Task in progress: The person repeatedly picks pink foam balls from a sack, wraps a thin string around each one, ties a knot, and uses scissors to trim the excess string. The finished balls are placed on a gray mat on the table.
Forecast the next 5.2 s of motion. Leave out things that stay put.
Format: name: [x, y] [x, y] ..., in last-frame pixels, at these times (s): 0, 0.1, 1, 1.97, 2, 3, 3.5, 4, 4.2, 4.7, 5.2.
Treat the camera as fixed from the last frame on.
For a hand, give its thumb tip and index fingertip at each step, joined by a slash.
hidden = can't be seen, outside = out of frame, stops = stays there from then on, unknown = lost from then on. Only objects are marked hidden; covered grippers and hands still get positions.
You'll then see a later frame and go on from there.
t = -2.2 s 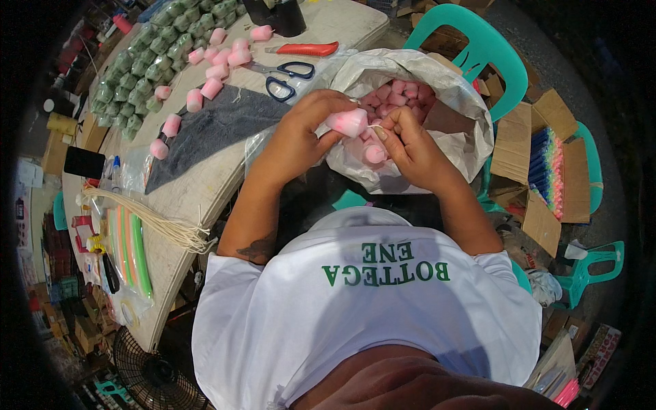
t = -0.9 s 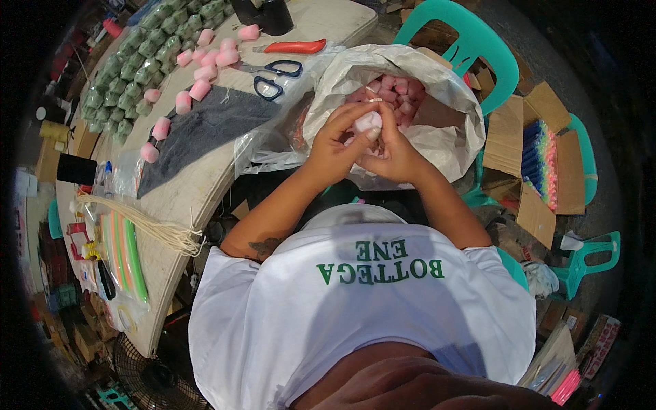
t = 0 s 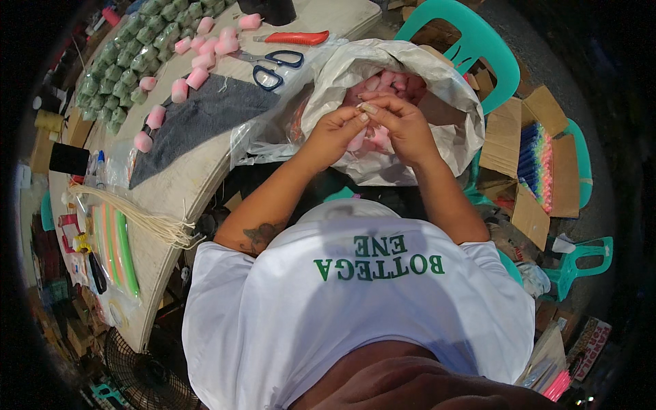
left hand: [363, 117]/[372, 124] [369, 125]/[374, 129] [365, 103]/[369, 94] [367, 119]/[366, 116] [368, 118]/[367, 116] [364, 112]/[364, 117] [366, 114]/[362, 120] [366, 113]/[363, 122] [365, 113]/[362, 122] [361, 110]/[358, 117] [365, 112]/[363, 120]
right hand: [372, 107]/[365, 106] [381, 100]/[370, 98] [375, 106]/[364, 107] [375, 130]/[372, 127] [375, 128]/[371, 127] [373, 124]/[375, 116] [378, 124]/[372, 125] [372, 125]/[372, 123] [375, 125]/[374, 120] [376, 128]/[378, 121] [368, 129]/[370, 117]

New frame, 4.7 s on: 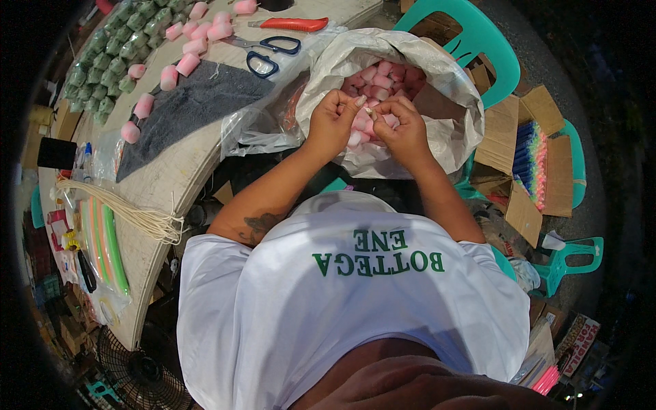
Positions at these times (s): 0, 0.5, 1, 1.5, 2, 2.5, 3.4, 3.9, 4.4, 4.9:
blue-handled scissors: [258, 49] [258, 49] [258, 49] [258, 49] [258, 49] [258, 49] [325, 52] [395, 71] [397, 65] [414, 74]
pink cylindrical piece with string: [383, 122] [383, 123] [374, 126] [371, 127] [362, 106] [323, 85] [304, 108] [354, 97] [353, 94] [338, 79]
left hand: [360, 101]/[356, 107] [364, 102]/[361, 111] [356, 99]/[349, 108] [358, 96]/[354, 105] [341, 84]/[343, 77] [347, 103]/[344, 73] [338, 114]/[325, 95] [374, 107]/[365, 89] [373, 103]/[361, 87] [364, 81]/[356, 75]
right hand: [375, 120]/[376, 112] [367, 121]/[369, 108] [391, 116]/[394, 109] [369, 116]/[370, 104] [361, 125]/[361, 103] [335, 57]/[333, 47] [321, 59]/[322, 45] [378, 106]/[385, 83] [378, 104]/[385, 80] [384, 99]/[394, 75]

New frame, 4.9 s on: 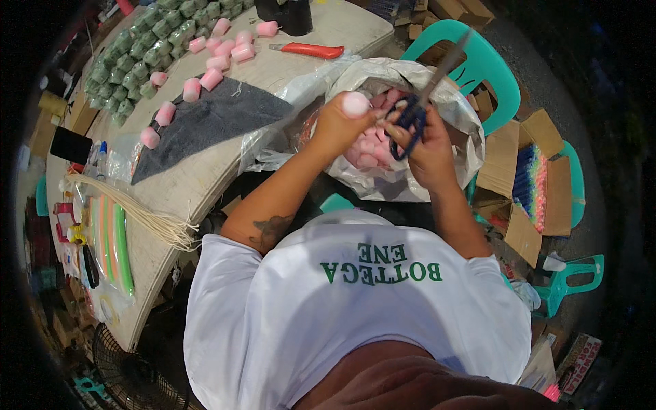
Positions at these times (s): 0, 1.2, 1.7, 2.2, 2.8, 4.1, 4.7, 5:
blue-handled scissors: [421, 102] [375, 120] [268, 73] stops
pink cylindrical piece with string: [355, 105] [310, 89] [317, 121] [310, 80] [226, 99] stops
pink cylindrical piece with string: hidden [349, 143] hidden hidden [380, 140] [381, 105] [381, 115] [369, 122]
string of pink cylindrical pieces: hidden hidden hidden hidden [380, 152] [377, 151] [373, 156] [365, 157]
left hand: [375, 106]/[368, 100] [284, 76]/[316, 77] [303, 105]/[332, 118] [313, 120]/[353, 125] [369, 38]/[403, 52] [383, 125]/[378, 92] [359, 98]/[386, 98] [363, 109]/[379, 107]
right hand: [394, 124]/[404, 102] [371, 127]/[362, 145] [296, 82]/[294, 60] [299, 96]/[303, 79] [387, 107]/[374, 105] [376, 114]/[382, 89] [372, 136]/[383, 105] [383, 125]/[396, 88]

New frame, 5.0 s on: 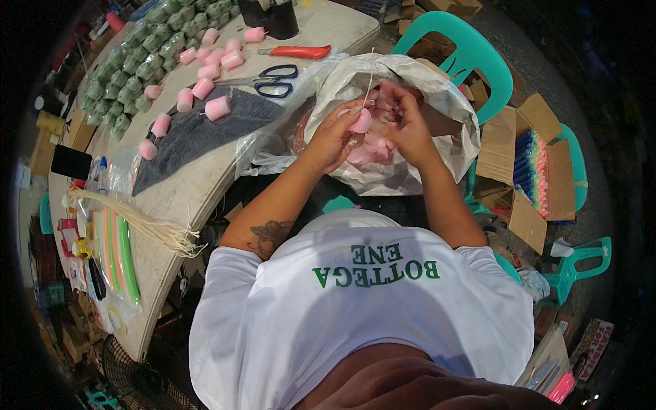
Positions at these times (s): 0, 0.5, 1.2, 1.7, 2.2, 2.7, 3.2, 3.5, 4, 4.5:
pink cylindrical piece with string: [360, 120] [335, 115] [323, 116] [326, 114] [347, 117] [358, 122] [359, 122] [357, 127] hidden hidden
string of pink cylindrical pieces: [359, 155] [358, 153] [359, 157] [359, 158] [362, 153] [357, 157] [357, 158] [365, 154] [364, 151] [376, 148]
left hand: [352, 108]/[368, 104] [325, 103]/[346, 104] [299, 92]/[331, 95] [320, 100]/[323, 95] [351, 122]/[340, 98] [360, 136]/[352, 105] [350, 111]/[349, 107] [362, 100]/[362, 96] [368, 119]/[378, 100] [380, 124]/[386, 113]
right hand: [373, 121]/[384, 85] [373, 102]/[364, 101] [355, 138]/[356, 139] [356, 132]/[358, 131] [349, 149]/[370, 91] [358, 147]/[375, 90] [351, 143]/[356, 103] [369, 111]/[351, 109] [382, 106]/[369, 104] [405, 113]/[393, 112]

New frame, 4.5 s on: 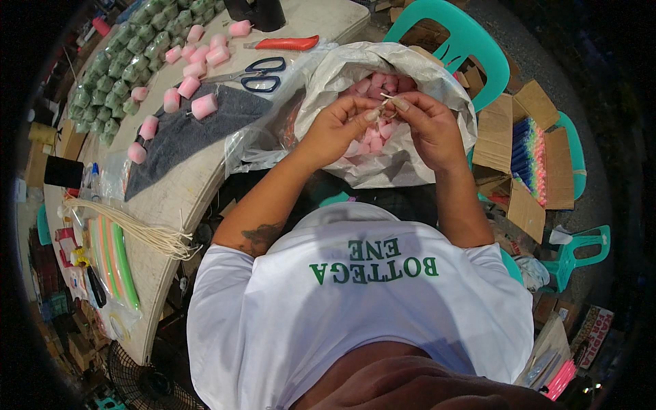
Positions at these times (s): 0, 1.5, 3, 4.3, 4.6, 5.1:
string of pink cylindrical pieces: [369, 140] [361, 144] [365, 142] [362, 141] [353, 133] [352, 135]
left hand: [373, 116]/[379, 104] [359, 102]/[364, 107] [361, 107]/[355, 116] [360, 121]/[349, 128] [330, 91]/[338, 105] [341, 126]/[323, 68]
right hand: [399, 104]/[386, 103] [369, 121]/[372, 117] [371, 122]/[371, 106] [381, 120]/[381, 116] [358, 141]/[350, 110] [332, 113]/[329, 78]

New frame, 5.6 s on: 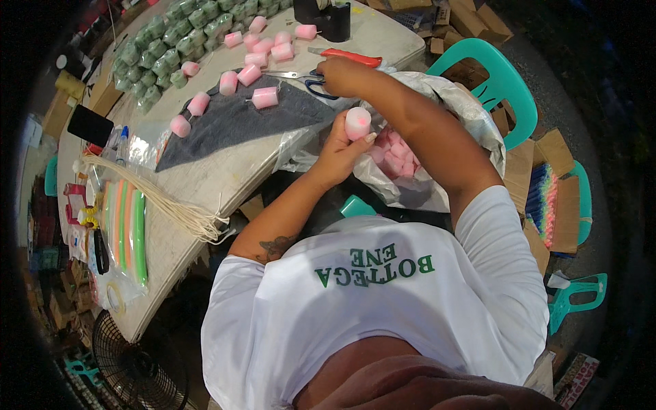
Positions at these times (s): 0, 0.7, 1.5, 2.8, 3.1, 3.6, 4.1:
blue-handled scissors: [308, 79] [463, 115] [479, 125] [458, 114] [529, 105] [531, 111] [415, 128]
pink cylindrical piece with string: [358, 123] [392, 123] [401, 134] [424, 97] [496, 84] [500, 96] hidden
string of pink cylindrical pieces: [387, 156] [401, 159] [411, 164] [414, 159] [427, 154] [422, 176] [376, 144]
left hand: [373, 137]/[366, 112] [405, 135]/[395, 118] [415, 141]/[408, 122] [438, 110]/[431, 83] [405, 174]/[415, 147] [386, 174]/[393, 149] [379, 152]/[381, 128]
right hand: [330, 86]/[326, 77] [442, 135]/[440, 108] [450, 146]/[450, 124] [422, 126]/[429, 108] [491, 101]/[489, 98] [496, 120]/[494, 109] [405, 147]/[408, 139]

